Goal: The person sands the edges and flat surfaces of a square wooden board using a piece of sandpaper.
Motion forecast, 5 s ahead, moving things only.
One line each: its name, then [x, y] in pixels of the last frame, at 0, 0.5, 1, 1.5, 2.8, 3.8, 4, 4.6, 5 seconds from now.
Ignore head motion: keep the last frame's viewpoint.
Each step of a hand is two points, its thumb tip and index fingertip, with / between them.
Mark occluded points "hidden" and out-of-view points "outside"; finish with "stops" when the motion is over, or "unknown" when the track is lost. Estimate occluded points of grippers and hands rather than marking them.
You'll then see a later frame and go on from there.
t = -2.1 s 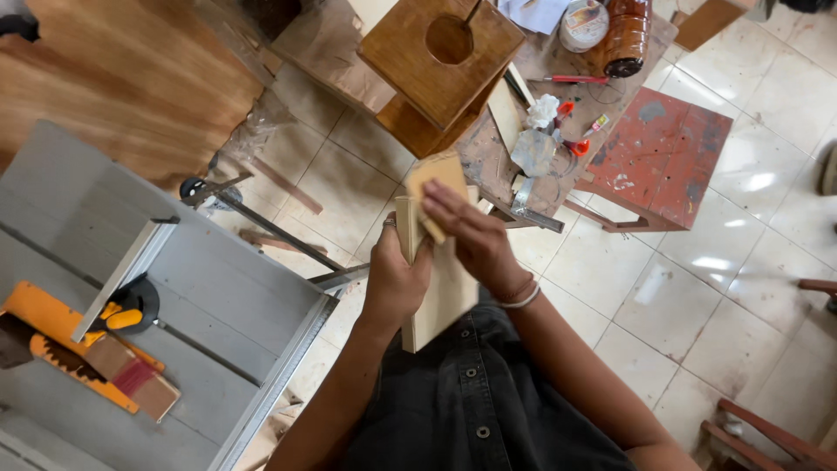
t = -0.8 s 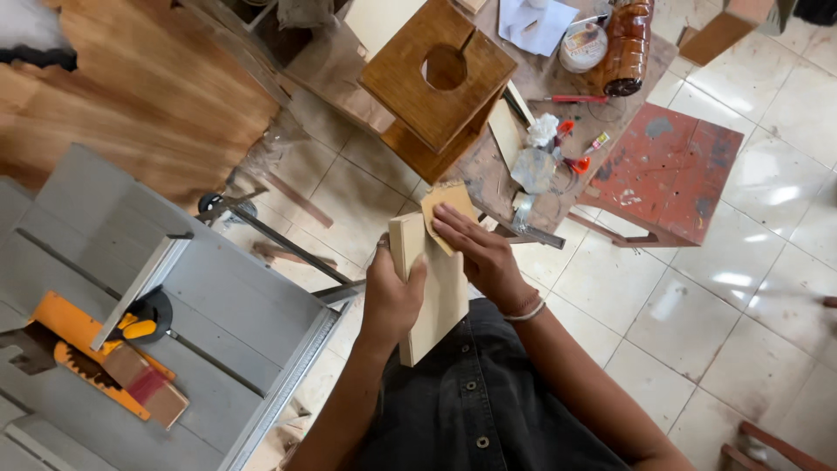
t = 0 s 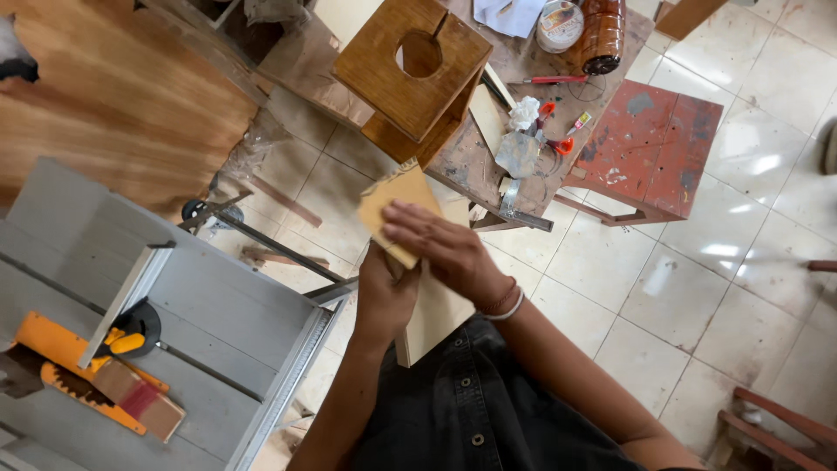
square pale wooden board: [430, 281] [412, 271] [420, 277] [426, 276] [450, 180] [511, 190] [518, 191] [539, 170] [506, 178]
piece of tan sandpaper: [398, 211] [487, 213] [456, 187] [528, 167] [507, 77] [606, 75] [585, 108] [597, 92] [581, 49]
left hand: [411, 248]/[402, 227] [385, 261]/[374, 241] [390, 258]/[380, 250] [389, 255]/[382, 243] [429, 166]/[430, 164] [497, 196]/[482, 191] [504, 193]/[490, 187] [521, 179]/[511, 163] [496, 176]/[483, 178]
right hand: [416, 234]/[381, 226] [503, 226]/[479, 213] [492, 216]/[450, 199] [541, 190]/[533, 160] [477, 120]/[471, 79] [601, 131]/[571, 100] [609, 141]/[563, 126] [605, 140]/[574, 118] [583, 105]/[525, 83]

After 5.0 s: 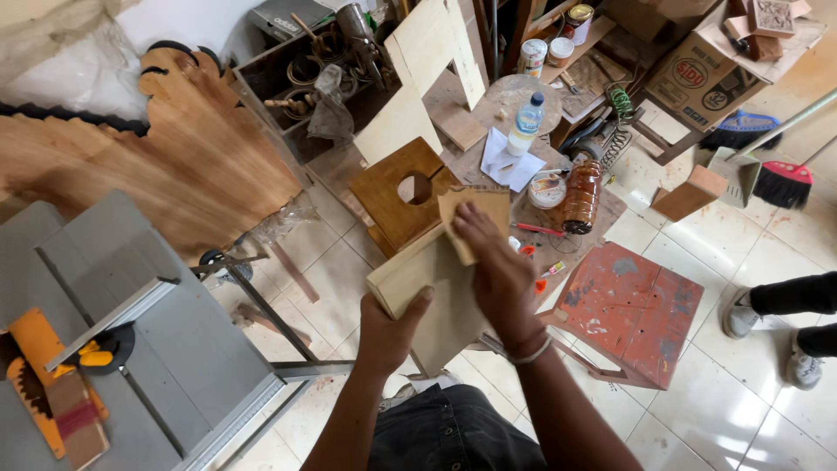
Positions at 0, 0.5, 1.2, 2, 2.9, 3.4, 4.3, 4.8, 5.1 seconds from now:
square pale wooden board: [438, 296] [392, 293] [384, 303] [404, 295] [396, 274] [393, 276] [380, 302] [398, 321] [413, 305]
piece of tan sandpaper: [473, 220] [379, 259] [409, 229] [348, 278] [409, 203] [427, 194] [525, 242] [540, 250] [475, 236]
left hand: [429, 291]/[422, 291] [379, 307]/[376, 284] [367, 308]/[368, 304] [374, 312]/[378, 304] [386, 267]/[386, 267] [383, 274]/[382, 272] [349, 302]/[347, 288] [357, 338]/[358, 311] [388, 305]/[388, 307]
right hand: [471, 255]/[436, 231] [379, 283]/[367, 267] [397, 262]/[384, 242] [362, 303]/[345, 278] [413, 237]/[395, 210] [424, 235]/[402, 203] [541, 250]/[535, 253] [554, 256]/[556, 290] [491, 283]/[467, 241]

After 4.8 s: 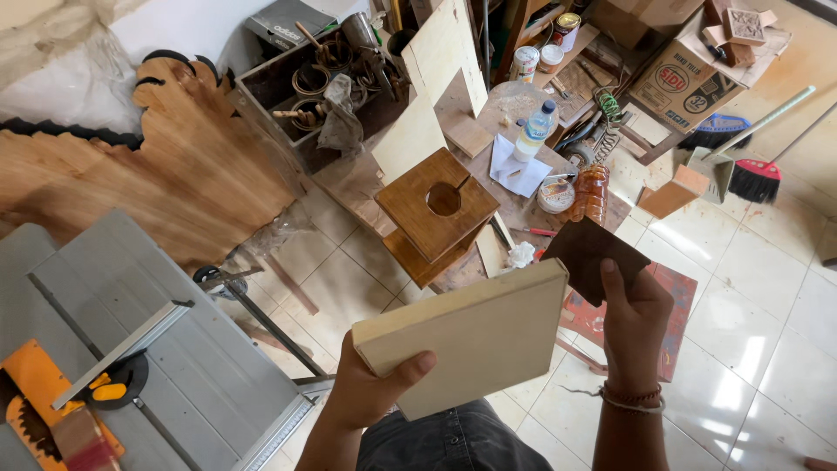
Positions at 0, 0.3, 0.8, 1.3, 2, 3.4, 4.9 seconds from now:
square pale wooden board: [466, 338] [475, 319] [462, 293] [450, 327] [452, 335] [461, 358] [502, 362]
piece of tan sandpaper: [595, 259] [548, 250] [446, 293] [539, 288] [536, 319] [528, 344] [567, 310]
left hand: [428, 357]/[419, 328] [453, 322]/[447, 323] [443, 321]/[443, 324] [425, 304]/[413, 311] [373, 277]/[407, 283] [481, 320]/[462, 288] [478, 316]/[468, 311]
right hand: [610, 265]/[615, 298] [565, 296]/[543, 256] [473, 301]/[443, 284] [543, 287]/[539, 291] [519, 339]/[512, 323] [505, 360]/[507, 360] [564, 331]/[548, 318]

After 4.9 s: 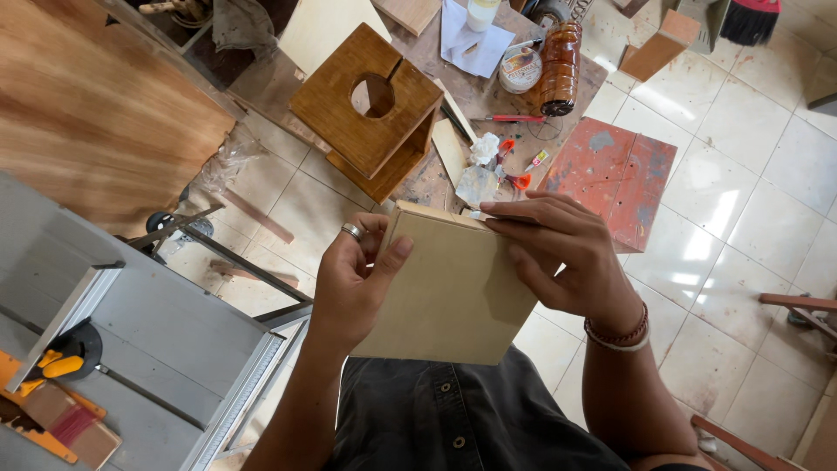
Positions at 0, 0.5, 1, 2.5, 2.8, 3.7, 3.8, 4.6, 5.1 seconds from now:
square pale wooden board: [441, 288] [493, 285] [527, 261] [492, 231] [479, 257] [439, 253] [436, 255] [409, 241] [424, 248]
piece of tan sandpaper: [510, 217] [555, 224] [560, 208] [574, 212] [549, 239] [501, 212] [467, 223] [437, 223] [452, 229]
left hand: [408, 240]/[402, 233] [456, 242]/[443, 234] [545, 272]/[517, 255] [507, 278]/[483, 247] [555, 280]/[532, 220] [456, 256]/[439, 242] [454, 258]/[436, 244] [423, 249]/[405, 234] [431, 255]/[418, 241]
right hand: [508, 243]/[489, 230] [539, 247]/[536, 237] [548, 257]/[560, 219] [539, 241]/[540, 236] [520, 273]/[523, 263] [509, 238]/[535, 200] [475, 250]/[448, 235] [436, 248]/[395, 227] [449, 252]/[413, 227]

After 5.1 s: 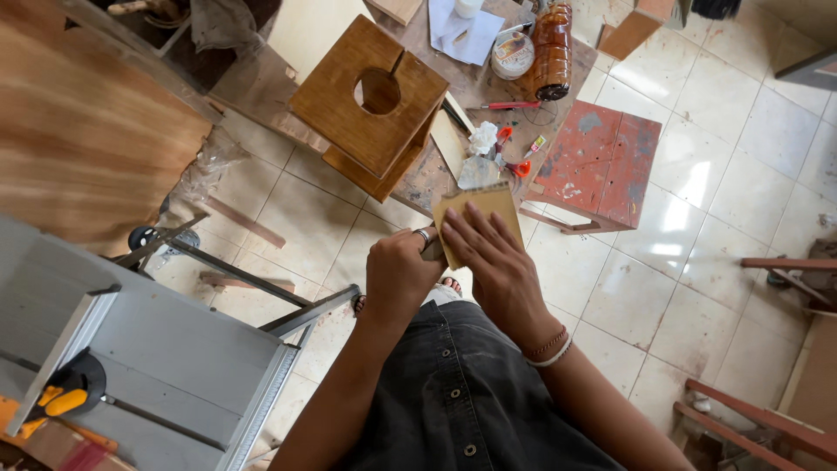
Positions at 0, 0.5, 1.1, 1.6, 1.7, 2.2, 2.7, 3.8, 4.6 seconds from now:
square pale wooden board: [441, 243] [472, 246] [530, 190] [526, 193] [524, 196] [524, 194] stops
piece of tan sandpaper: [477, 224] [525, 255] [589, 176] [580, 175] [579, 173] [575, 173] [574, 173] [572, 179] [569, 173]
left hand: [448, 251]/[433, 237] [481, 254]/[469, 242] [535, 202]/[528, 188] [532, 198]/[521, 197] [531, 199]/[520, 198] [529, 198]/[519, 198] [532, 191]/[522, 194] [529, 194]/[520, 190] [530, 193]/[521, 187]
right hand: [474, 247]/[437, 224] [524, 273]/[508, 248] [593, 198]/[591, 176] [570, 188]/[562, 166] [569, 187]/[561, 166] [565, 187]/[556, 164] [564, 186]/[556, 162] [560, 195]/[553, 165] [558, 193]/[550, 163]

